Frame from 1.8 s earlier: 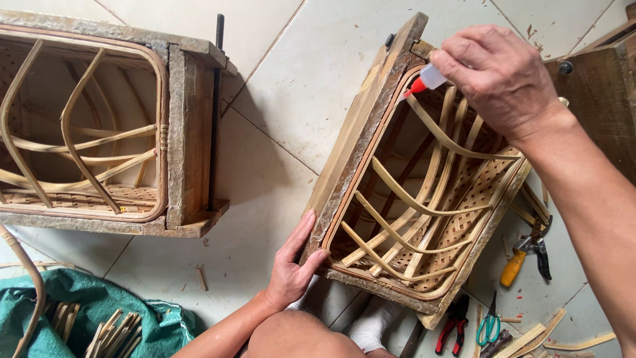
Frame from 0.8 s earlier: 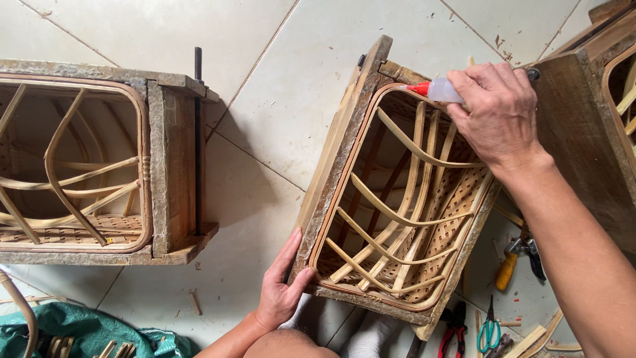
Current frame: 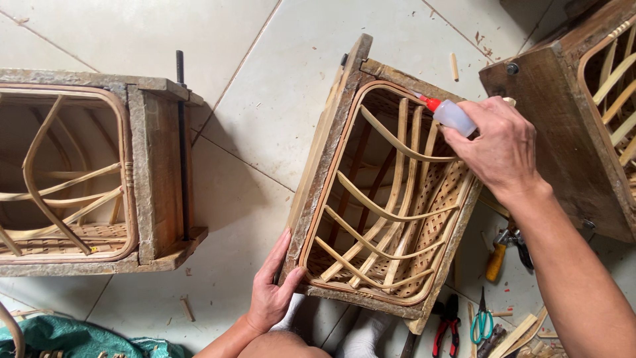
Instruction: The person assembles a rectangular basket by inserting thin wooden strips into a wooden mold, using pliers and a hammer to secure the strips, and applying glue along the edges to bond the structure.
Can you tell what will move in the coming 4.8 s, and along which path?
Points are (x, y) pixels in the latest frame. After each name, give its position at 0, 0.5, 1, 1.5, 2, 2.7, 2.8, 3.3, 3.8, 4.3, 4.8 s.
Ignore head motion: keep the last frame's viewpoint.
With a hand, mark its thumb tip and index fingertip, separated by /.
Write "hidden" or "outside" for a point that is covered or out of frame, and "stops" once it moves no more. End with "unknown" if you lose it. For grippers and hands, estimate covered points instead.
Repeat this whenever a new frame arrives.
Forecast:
small glue bottle with red nozzle: (450, 115) (459, 119) (462, 124) (475, 125) (482, 130) (498, 154) (486, 176) (475, 188) (506, 169) (504, 182) (462, 211)
left hand: (300, 270)/(287, 235) (295, 269)/(282, 234) (292, 267)/(280, 233) (291, 268)/(278, 233) (291, 267)/(279, 232) (285, 264)/(274, 232) stops
right hand: (448, 130)/(456, 111) (454, 131)/(466, 114) (460, 134)/(471, 118) (473, 136)/(485, 123) (484, 143)/(496, 127) (484, 168)/(496, 157) (480, 185)/(480, 180) (480, 188)/(465, 187) (495, 178)/(514, 165) (493, 192)/(497, 187) (465, 212)/(454, 219)

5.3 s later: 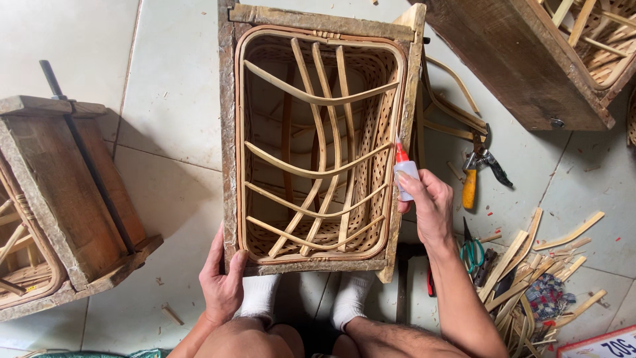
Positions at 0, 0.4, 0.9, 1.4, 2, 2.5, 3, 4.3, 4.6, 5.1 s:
small glue bottle with red nozzle: (405, 176) (405, 210) (403, 232) (400, 246) (421, 272) (409, 229) (409, 233) (353, 250) (334, 198) (250, 171)
left hand: (242, 253)/(225, 225) (243, 255)/(225, 227) (243, 256)/(225, 228) (246, 255)/(227, 227) (250, 242)/(224, 210) (254, 233)/(222, 196) (259, 233)/(226, 194) (247, 223)/(228, 189) (248, 227)/(231, 194) (251, 228)/(228, 195)
right hand: (406, 177)/(400, 187) (403, 208)/(397, 215) (402, 235)/(395, 239) (400, 249)/(393, 254) (410, 281)/(419, 264) (421, 238)/(414, 216) (416, 245)/(412, 221) (358, 264)/(356, 236) (341, 214)/(329, 187) (267, 158)/(239, 151)

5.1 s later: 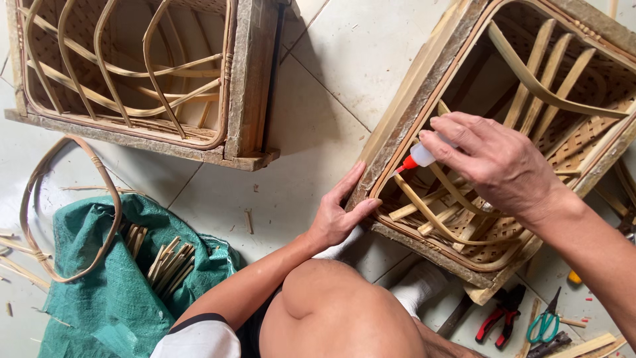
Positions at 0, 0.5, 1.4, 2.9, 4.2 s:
small glue bottle with red nozzle: (425, 153) (445, 108) (507, 13) (580, 37) (633, 74)
left hand: (374, 203)/(362, 163) (372, 203)/(360, 163) (370, 198)/(361, 158) (360, 196)/(354, 158) (347, 191)/(341, 153)
right hand: (449, 149)/(427, 130) (470, 104)/(450, 84) outside (570, 58)/(594, 25) (624, 91)/outside

